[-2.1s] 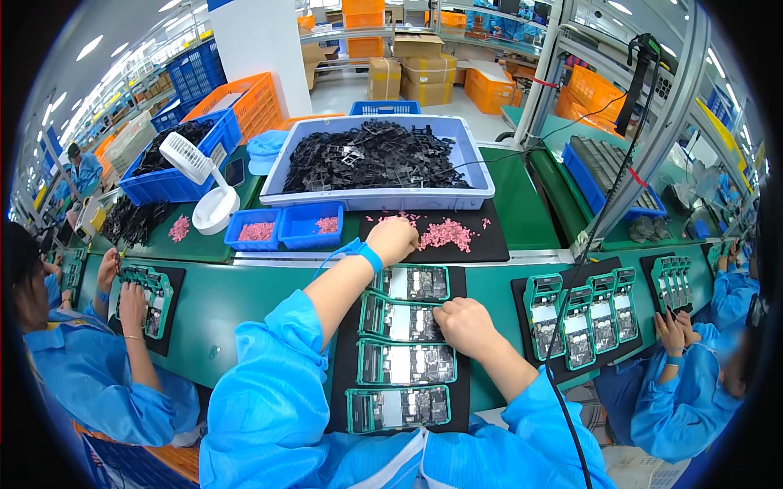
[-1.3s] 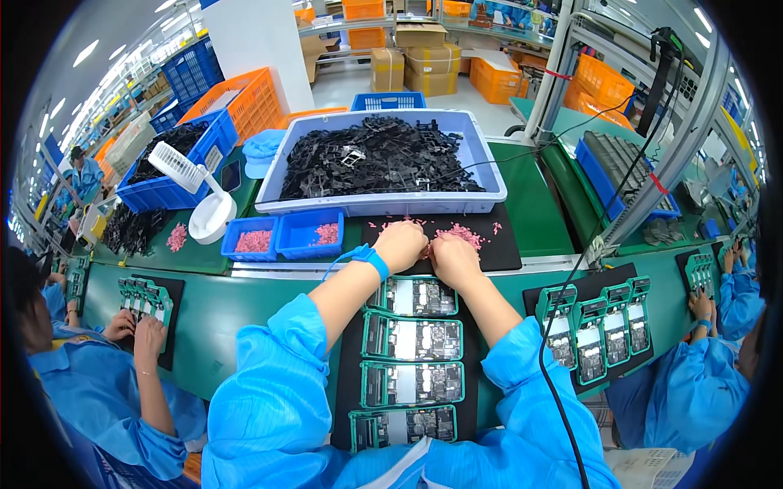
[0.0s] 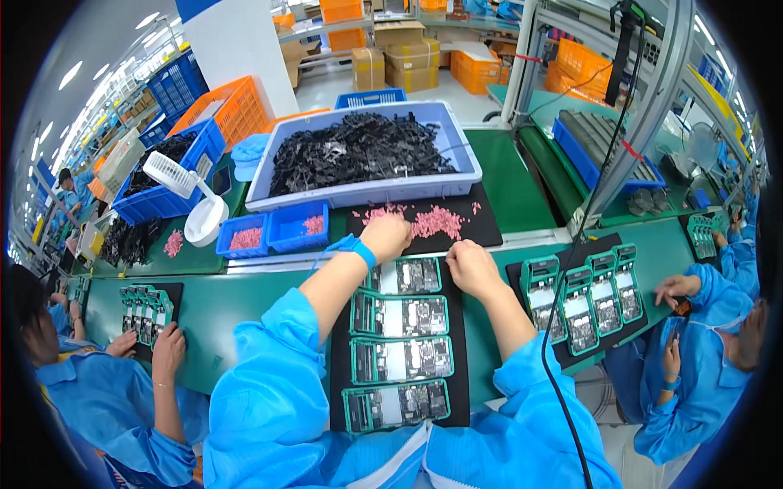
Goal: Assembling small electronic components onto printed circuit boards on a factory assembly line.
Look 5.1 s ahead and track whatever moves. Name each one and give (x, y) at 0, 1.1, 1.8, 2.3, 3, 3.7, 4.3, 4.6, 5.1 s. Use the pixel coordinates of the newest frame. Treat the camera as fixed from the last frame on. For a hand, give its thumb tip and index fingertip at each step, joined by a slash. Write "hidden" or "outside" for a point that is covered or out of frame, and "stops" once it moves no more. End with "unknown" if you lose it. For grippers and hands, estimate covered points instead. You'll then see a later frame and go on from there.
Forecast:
left hand: (403, 243)/(402, 241) (408, 355)/(408, 354) (419, 383)/(416, 381) (416, 398)/(418, 389) (395, 399)/(392, 396) (362, 408)/(357, 406) stops
right hand: (451, 259)/(452, 261) (435, 339)/(439, 339) (443, 349)/(433, 340) (445, 350)/(434, 341) (427, 386)/(430, 383) (436, 380)/(437, 380) (445, 382)/(445, 381) (446, 382)/(446, 379) (442, 382)/(439, 380)

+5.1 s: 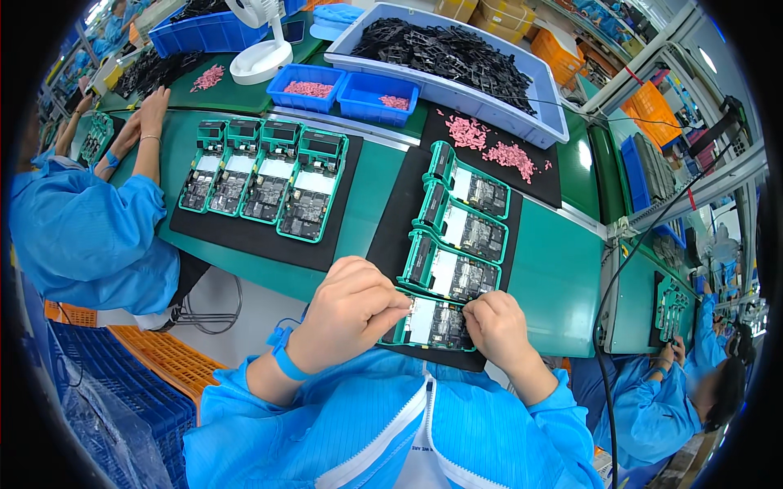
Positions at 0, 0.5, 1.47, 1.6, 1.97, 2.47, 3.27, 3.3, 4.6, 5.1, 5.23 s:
left hand: (403, 312)/(402, 306) (378, 325)/(378, 318) (447, 145)/(439, 140) (445, 143)/(438, 140) (454, 146)/(449, 143) (475, 201)/(471, 200) (477, 207)/(474, 203) (475, 206)/(473, 203) (211, 380)/(197, 314) (215, 144)/(190, 143) (216, 146)/(194, 151)
right hand: (470, 315)/(471, 312) (476, 327)/(468, 313) (475, 154)/(475, 151) (480, 154)/(478, 149) (514, 191)/(518, 193) (505, 226)/(509, 226) (494, 237)/(498, 235) (493, 237)/(497, 236) (494, 264)/(480, 253) (513, 214)/(519, 216) (517, 213)/(521, 214)

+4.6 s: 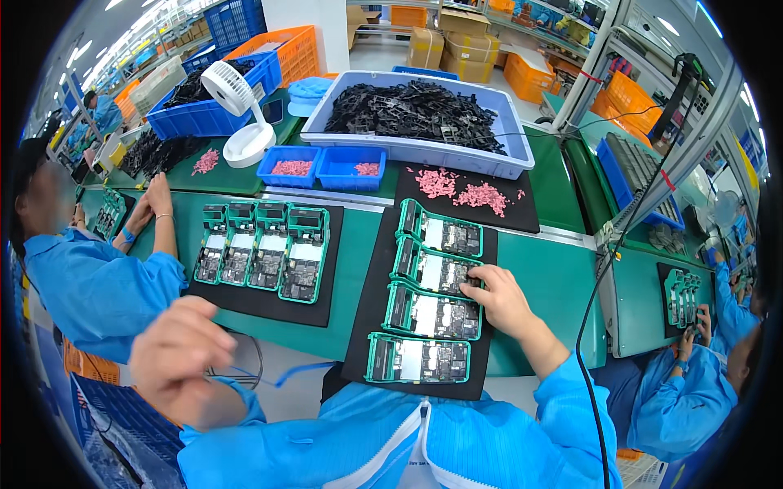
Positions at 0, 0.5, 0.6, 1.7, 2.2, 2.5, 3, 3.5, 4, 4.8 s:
black tray with four green device housings: (431, 293) (439, 295) (438, 296) (597, 306) (608, 305) stops
black tray with four green device housings: (264, 256) (280, 253) (281, 255) (322, 282) (405, 306) (428, 302) stops
left hand: (220, 388)/(211, 341) (221, 221)/(199, 221) (223, 223)/(204, 227) (246, 273)/(239, 266) (339, 373)/(344, 358) (385, 389)/(394, 380) (318, 349)/(319, 343) (437, 197)/(435, 194) (449, 206)/(451, 207) (446, 210)/(446, 209)
right hand: (481, 298)/(464, 291) (498, 247)/(507, 248) (501, 246)/(507, 246) (641, 336)/(639, 336) (574, 312)/(587, 298) (502, 278)/(509, 263) (454, 207)/(455, 203) (477, 213)/(479, 213) (485, 218)/(487, 219) (489, 223)/(489, 220)

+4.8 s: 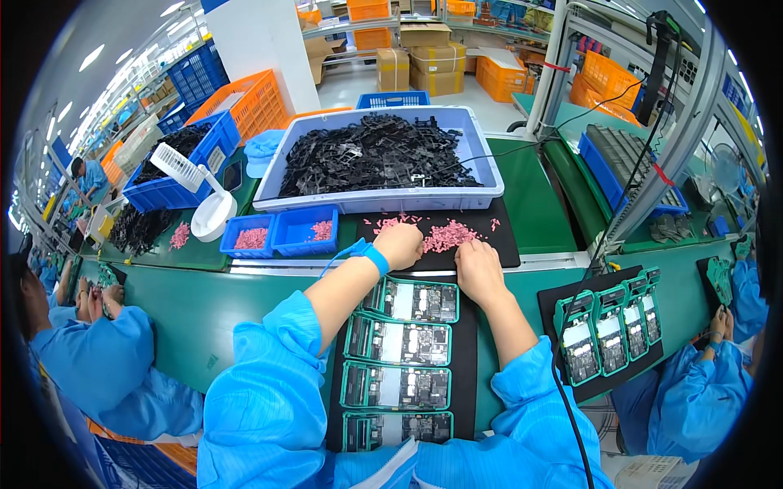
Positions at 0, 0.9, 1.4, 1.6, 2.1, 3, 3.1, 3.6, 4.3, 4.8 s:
left hand: (415, 256)/(415, 255) (432, 283)/(434, 280) (428, 291)/(430, 289) (427, 290)/(436, 284) (426, 273)/(428, 271) (415, 244)/(413, 243) (415, 243)/(413, 242) (409, 248)/(405, 249) (414, 250)/(412, 250) (425, 336)/(422, 334)
right hand: (464, 262)/(463, 259) (464, 304)/(466, 303) (454, 316)/(457, 314) (447, 320)/(450, 318) (440, 322)/(443, 322) (444, 340)/(444, 337) (446, 333)/(444, 330) (428, 248)/(429, 247) (450, 254)/(453, 254) (468, 294)/(471, 295)

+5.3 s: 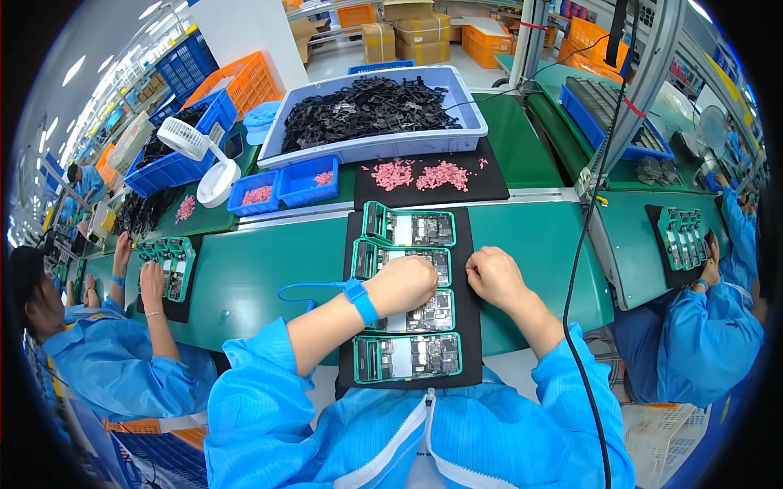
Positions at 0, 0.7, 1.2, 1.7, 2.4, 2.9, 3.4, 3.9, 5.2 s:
left hand: (429, 290)/(425, 289) (431, 306)/(427, 304) (428, 308)/(425, 306) (428, 309)/(424, 306) (394, 197)/(385, 195) (385, 198)/(383, 196) (396, 200)/(393, 199) (429, 236)/(428, 236) (437, 289)/(419, 254)
right hand: (472, 269)/(473, 270) (473, 275)/(475, 272) (449, 342)/(451, 339) (458, 354)/(449, 341) (429, 204)/(430, 202) (402, 202)/(405, 198) (458, 210)/(461, 210) (471, 253)/(474, 252) (441, 274)/(442, 274)

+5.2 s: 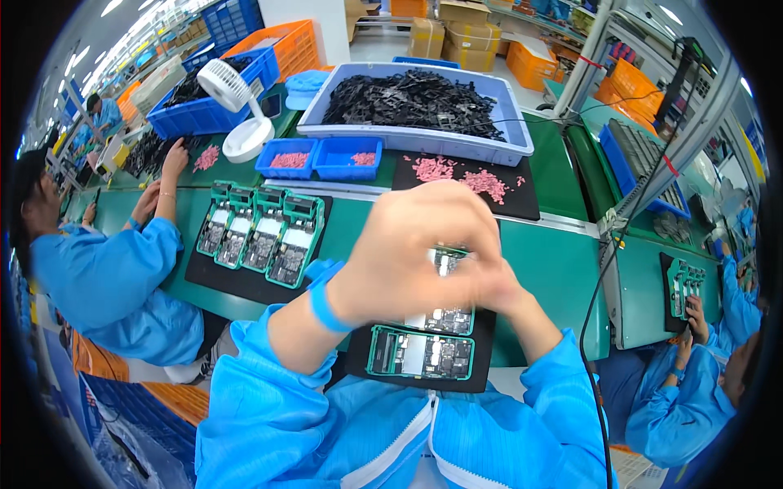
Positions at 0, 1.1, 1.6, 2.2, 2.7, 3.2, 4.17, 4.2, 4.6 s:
black tray with four green device housings: (426, 306) (426, 306) (426, 293) (431, 291) (551, 306) (600, 295) (607, 291) stops
black tray with four green device housings: (261, 238) (261, 238) (261, 238) (264, 247) (261, 250) (348, 285) (431, 284) stops
left hand: (499, 295)/(492, 259) outside/(277, 422) (217, 193)/(213, 202) (214, 218)/(199, 214) (217, 230)/(203, 216) (260, 290)/(254, 282) (417, 402)/(427, 384) (411, 405)/(422, 389) (322, 284)/(327, 275)
right hand: (462, 279)/(463, 279) (482, 289)/(466, 284) (497, 236)/(502, 233) (499, 236)/(503, 229) (622, 320)/(623, 316) (648, 328)/(651, 330) (502, 231)/(503, 226) (498, 227)/(497, 221) (441, 192)/(440, 188)

